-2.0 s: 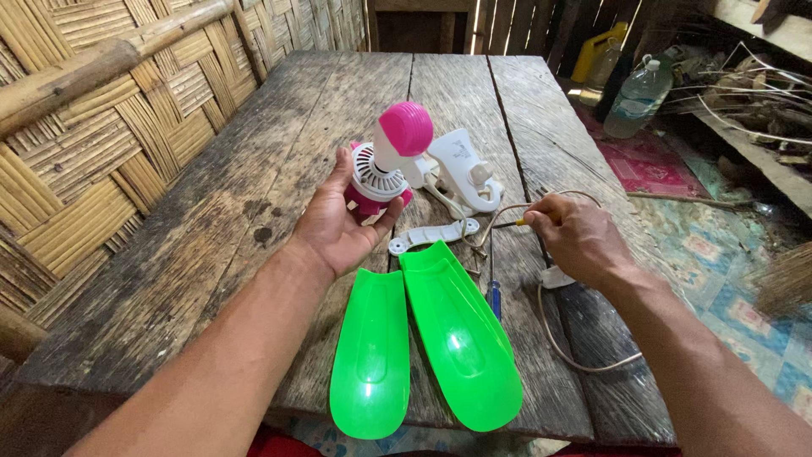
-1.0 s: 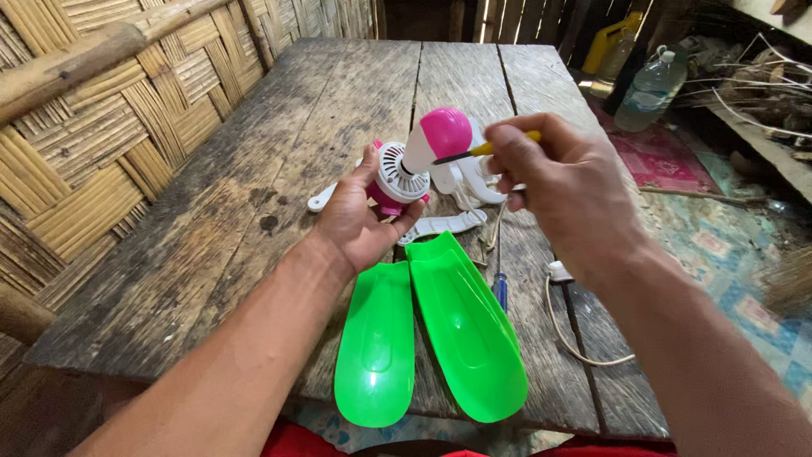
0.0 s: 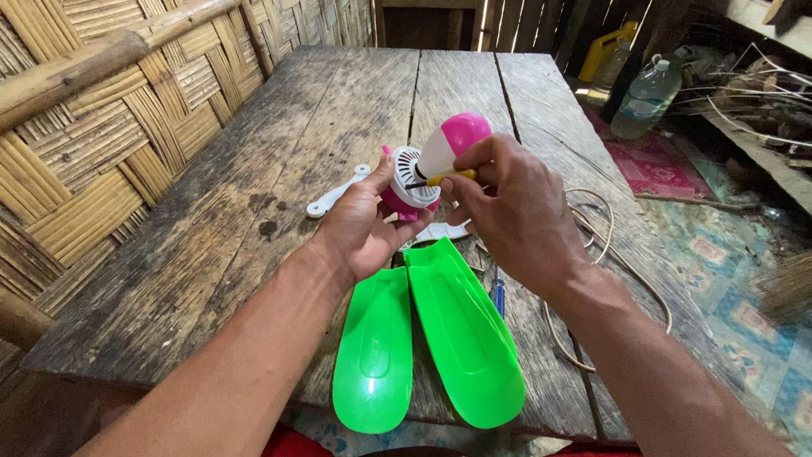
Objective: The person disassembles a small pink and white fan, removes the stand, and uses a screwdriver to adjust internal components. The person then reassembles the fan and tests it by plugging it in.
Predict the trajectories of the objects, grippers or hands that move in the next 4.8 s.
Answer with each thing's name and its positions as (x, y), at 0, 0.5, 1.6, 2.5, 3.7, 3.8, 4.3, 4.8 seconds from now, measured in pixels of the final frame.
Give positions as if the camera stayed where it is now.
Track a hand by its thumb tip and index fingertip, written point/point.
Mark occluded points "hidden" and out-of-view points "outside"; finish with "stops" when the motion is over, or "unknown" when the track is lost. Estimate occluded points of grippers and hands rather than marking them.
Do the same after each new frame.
pink and white fan motor body: (426, 166) (427, 166) (427, 180) (405, 161) (446, 159) (449, 156) (453, 155) (438, 160)
yellow-handled screwdriver: (440, 179) (436, 180) (441, 191) (533, 153) (514, 177) (520, 176) (537, 166) (531, 162)
left hand: (383, 157)/(412, 167) (383, 159)/(397, 161) (392, 168)/(377, 168) (365, 149)/(380, 163) (406, 145)/(417, 165) (405, 144)/(418, 162) (400, 143)/(423, 176) (393, 146)/(409, 175)
right hand: (448, 181)/(461, 172) (454, 177)/(457, 182) (456, 182)/(454, 205) (559, 164)/(547, 144) (493, 169)/(478, 196) (495, 171)/(481, 194) (498, 162)/(498, 164) (507, 162)/(497, 161)

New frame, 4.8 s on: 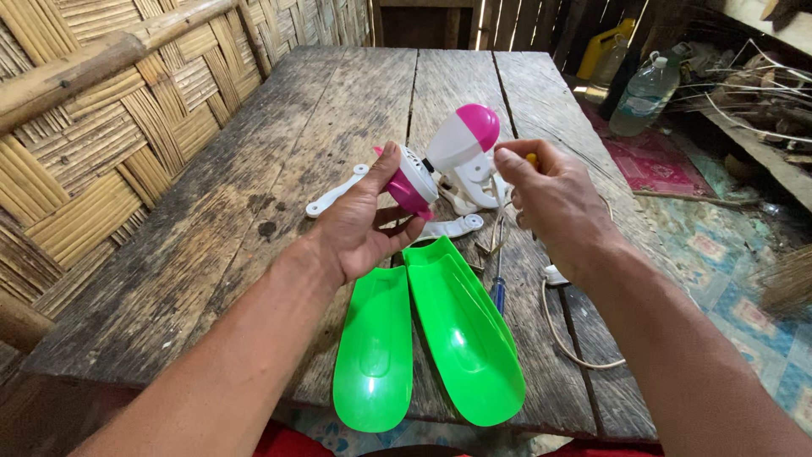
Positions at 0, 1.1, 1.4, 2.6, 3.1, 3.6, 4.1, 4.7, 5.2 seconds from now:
pink and white fan motor body: (436, 159) (438, 171) (438, 170) (430, 205) (429, 208) (431, 213) (431, 224) (428, 223) (424, 217)
yellow-handled screwdriver: (529, 160) (480, 159) (476, 159) (452, 200) (450, 198) (455, 206) (455, 220) (449, 217) (441, 207)
left hand: (391, 146)/(408, 175) (405, 159)/(416, 174) (406, 165)/(417, 166) (401, 188)/(417, 190) (401, 170)/(417, 192) (408, 184)/(422, 206) (405, 177)/(414, 178) (406, 174)/(410, 200) (396, 164)/(410, 201)
right hand: (505, 160)/(495, 159) (506, 140)/(502, 139) (495, 136)/(498, 137) (466, 185)/(481, 233) (465, 190)/(472, 209) (460, 214)/(467, 217) (452, 234)/(471, 228) (453, 225)/(458, 229) (451, 214)/(453, 220)

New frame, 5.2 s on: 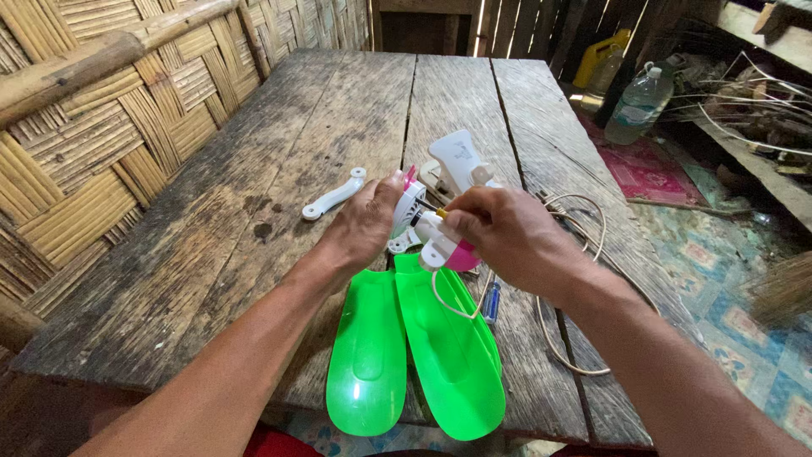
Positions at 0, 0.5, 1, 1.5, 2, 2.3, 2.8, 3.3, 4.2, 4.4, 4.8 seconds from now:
yellow-handled screwdriver: (441, 212) (450, 217) (448, 217) (450, 217) (445, 211) (451, 218) (451, 223) (455, 222) (455, 218) stops
left hand: (398, 169)/(411, 205) (413, 179)/(408, 187) (408, 180)/(406, 186) (405, 179)/(404, 185) (394, 180)/(412, 199) (398, 182)/(413, 200) (404, 184)/(416, 187) (413, 202)/(414, 183) (414, 216)/(412, 185) (414, 214)/(413, 184) (410, 209)/(415, 200)
right hand: (451, 220)/(453, 226) (456, 224)/(460, 223) (450, 225)/(458, 225) (460, 225)/(455, 224) (456, 223)/(453, 219) (455, 233)/(459, 220) (458, 238)/(457, 221) (466, 233)/(459, 224) (467, 228)/(461, 222) (466, 230)/(463, 222) (466, 219)/(467, 211)

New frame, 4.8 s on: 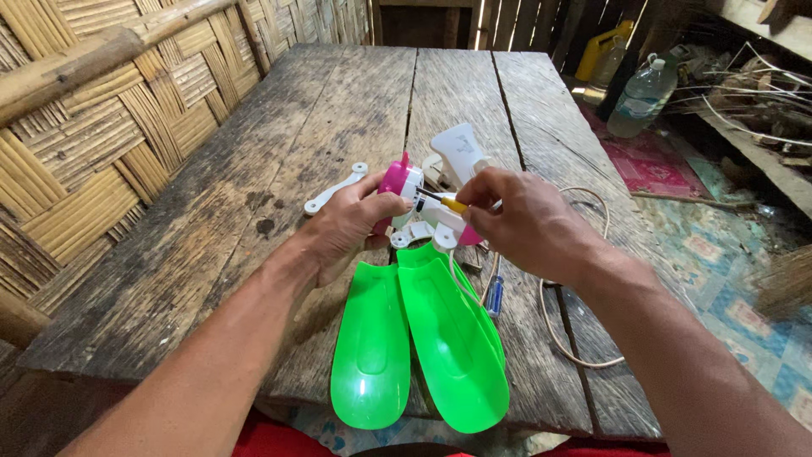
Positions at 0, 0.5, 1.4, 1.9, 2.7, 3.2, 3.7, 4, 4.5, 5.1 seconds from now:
pink and white fan motor body: (426, 206) (429, 207) (429, 203) (429, 205) (431, 202) (427, 196) (421, 184) (424, 175) (446, 191) (407, 171)
yellow-handled screwdriver: (452, 204) (458, 203) (452, 193) (451, 196) (473, 179) (514, 221) (491, 253) stops
left hand: (407, 202)/(412, 192) (409, 204)/(417, 186) (403, 198)/(409, 194) (405, 200)/(411, 197) (404, 199)/(409, 196) (392, 194)/(400, 188) (395, 196)/(389, 169) (408, 197)/(381, 136) (415, 229)/(457, 152) (394, 203)/(359, 142)
right hand: (464, 210)/(464, 202) (464, 210)/(465, 199) (470, 200)/(463, 194) (464, 200)/(459, 196) (471, 184)/(465, 178) (522, 221)/(515, 225) (500, 218)/(495, 213) (461, 198)/(434, 209) (466, 209)/(434, 193) (482, 204)/(465, 200)

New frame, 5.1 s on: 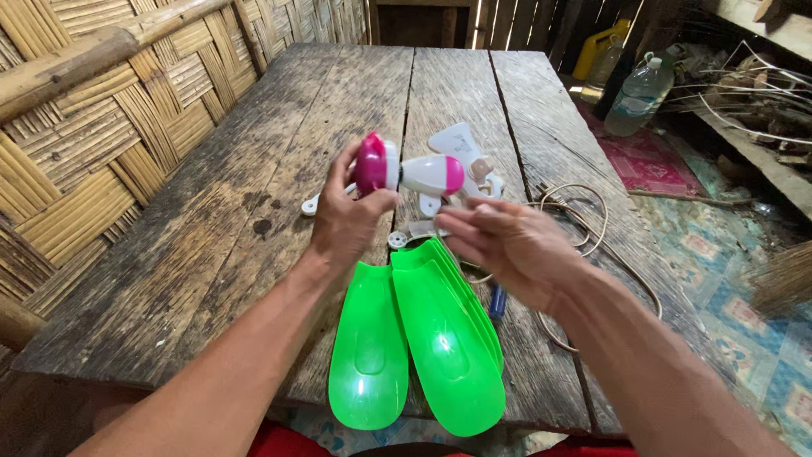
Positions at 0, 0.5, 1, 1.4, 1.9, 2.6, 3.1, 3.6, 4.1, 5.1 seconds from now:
pink and white fan motor body: (406, 171) (395, 176) (397, 191) (398, 189) (401, 187) (403, 176) (422, 174) (415, 183) (412, 194) (417, 197)
yellow-handled screwdriver: (490, 254) (490, 254) (490, 254) (490, 254) (486, 254) (493, 228) (486, 204) (476, 171) (448, 170) (436, 172)
left hand: (393, 204)/(357, 142) (377, 197)/(351, 160) (384, 212)/(360, 178) (386, 205)/(361, 179) (385, 199)/(370, 178) (359, 170)/(372, 178) (394, 205)/(398, 175) (365, 148)/(405, 167) (375, 161)/(395, 162) (386, 163)/(402, 158)
right hand: (481, 205)/(463, 201) (514, 213)/(496, 215) (488, 228)/(484, 228) (494, 231)/(484, 227) (495, 245)/(493, 245) (502, 230)/(501, 240) (483, 151)/(467, 176) (446, 178)/(447, 174) (469, 176)/(452, 173) (453, 178)/(444, 173)

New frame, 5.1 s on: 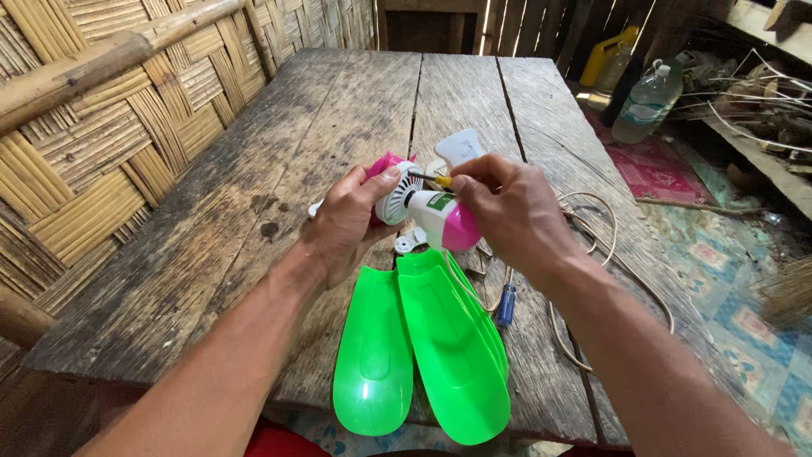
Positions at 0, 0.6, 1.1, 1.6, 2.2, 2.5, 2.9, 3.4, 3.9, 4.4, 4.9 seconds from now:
yellow-handled screwdriver: (441, 180) (440, 191) (438, 191) (439, 200) (442, 200) (440, 193) (440, 196) (442, 193) (439, 198) (439, 199) (445, 193)
right hand: (459, 186)/(450, 181) (455, 192)/(454, 196) (450, 205)/(452, 202) (450, 212)/(453, 217) (453, 208)/(455, 211) (452, 201)/(449, 206) (445, 207)/(452, 209) (454, 197)/(456, 204) (457, 204)/(453, 205) (454, 209)/(454, 208) (461, 205)/(459, 203)

